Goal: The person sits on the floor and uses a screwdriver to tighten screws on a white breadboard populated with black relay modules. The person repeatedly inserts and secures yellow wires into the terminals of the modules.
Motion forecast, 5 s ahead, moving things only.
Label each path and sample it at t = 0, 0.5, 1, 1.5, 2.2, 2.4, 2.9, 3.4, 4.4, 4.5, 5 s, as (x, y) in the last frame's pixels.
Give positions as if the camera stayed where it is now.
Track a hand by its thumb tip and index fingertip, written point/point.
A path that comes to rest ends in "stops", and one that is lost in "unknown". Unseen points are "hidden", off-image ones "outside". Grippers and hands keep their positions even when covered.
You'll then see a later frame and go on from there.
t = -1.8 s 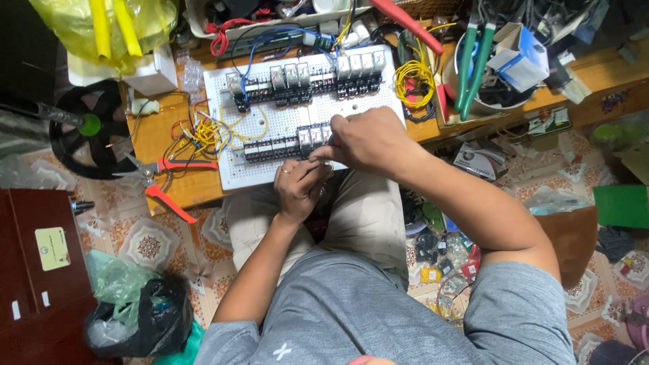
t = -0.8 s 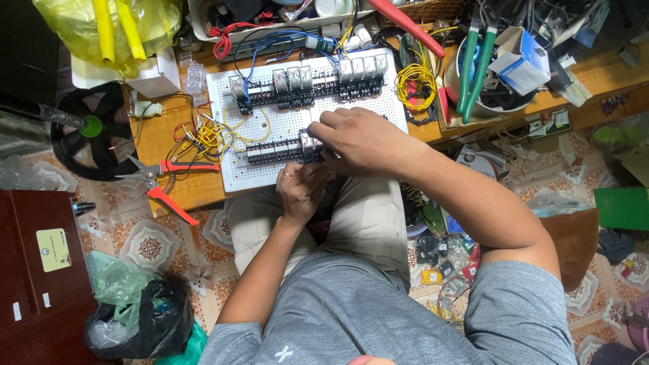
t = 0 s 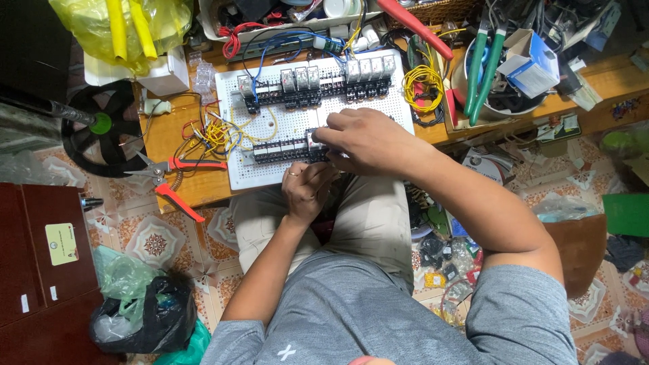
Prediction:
right hand: (326, 156)/(324, 140) (325, 151)/(332, 140) (326, 151)/(343, 138) (323, 155)/(332, 147) (329, 141)/(338, 133) (321, 145)/(332, 134) (322, 149)/(325, 133) (320, 152)/(323, 140) (324, 154)/(325, 141) stops

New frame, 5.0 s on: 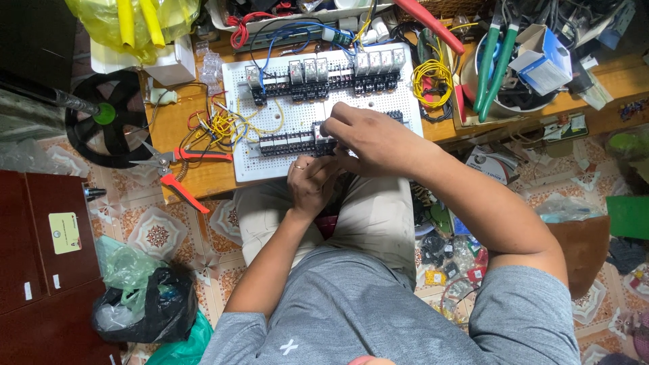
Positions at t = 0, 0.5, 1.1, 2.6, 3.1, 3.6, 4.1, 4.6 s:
right hand: (335, 149)/(332, 134) (329, 145)/(341, 129) (332, 144)/(351, 133) (333, 144)/(331, 135) (340, 141)/(339, 131) (342, 143)/(345, 130) (346, 147)/(340, 136) (344, 153)/(340, 139)

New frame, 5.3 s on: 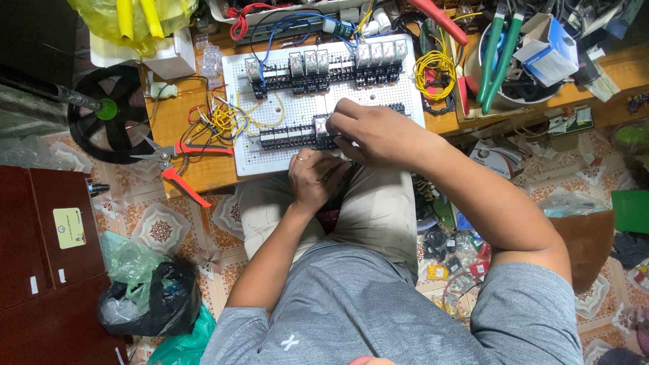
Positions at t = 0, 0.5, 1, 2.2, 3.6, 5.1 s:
screwdriver with orange and blue handle: (340, 137) (344, 139) (344, 137) hidden (348, 134) (352, 131)
left hand: (346, 163)/(342, 164) (346, 163)/(342, 165) (347, 163)/(343, 166) (347, 164)/(342, 165) (345, 167)/(342, 169) (226, 131)/(213, 115)

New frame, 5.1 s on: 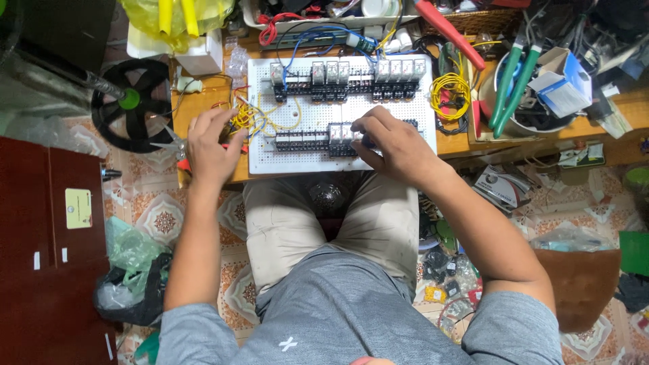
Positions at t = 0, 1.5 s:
screwdriver with orange and blue handle: (367, 141) (406, 112)
left hand: (246, 129)/(236, 112) (296, 204)/(296, 202)
right hand: (358, 143)/(357, 129) (455, 103)/(467, 91)

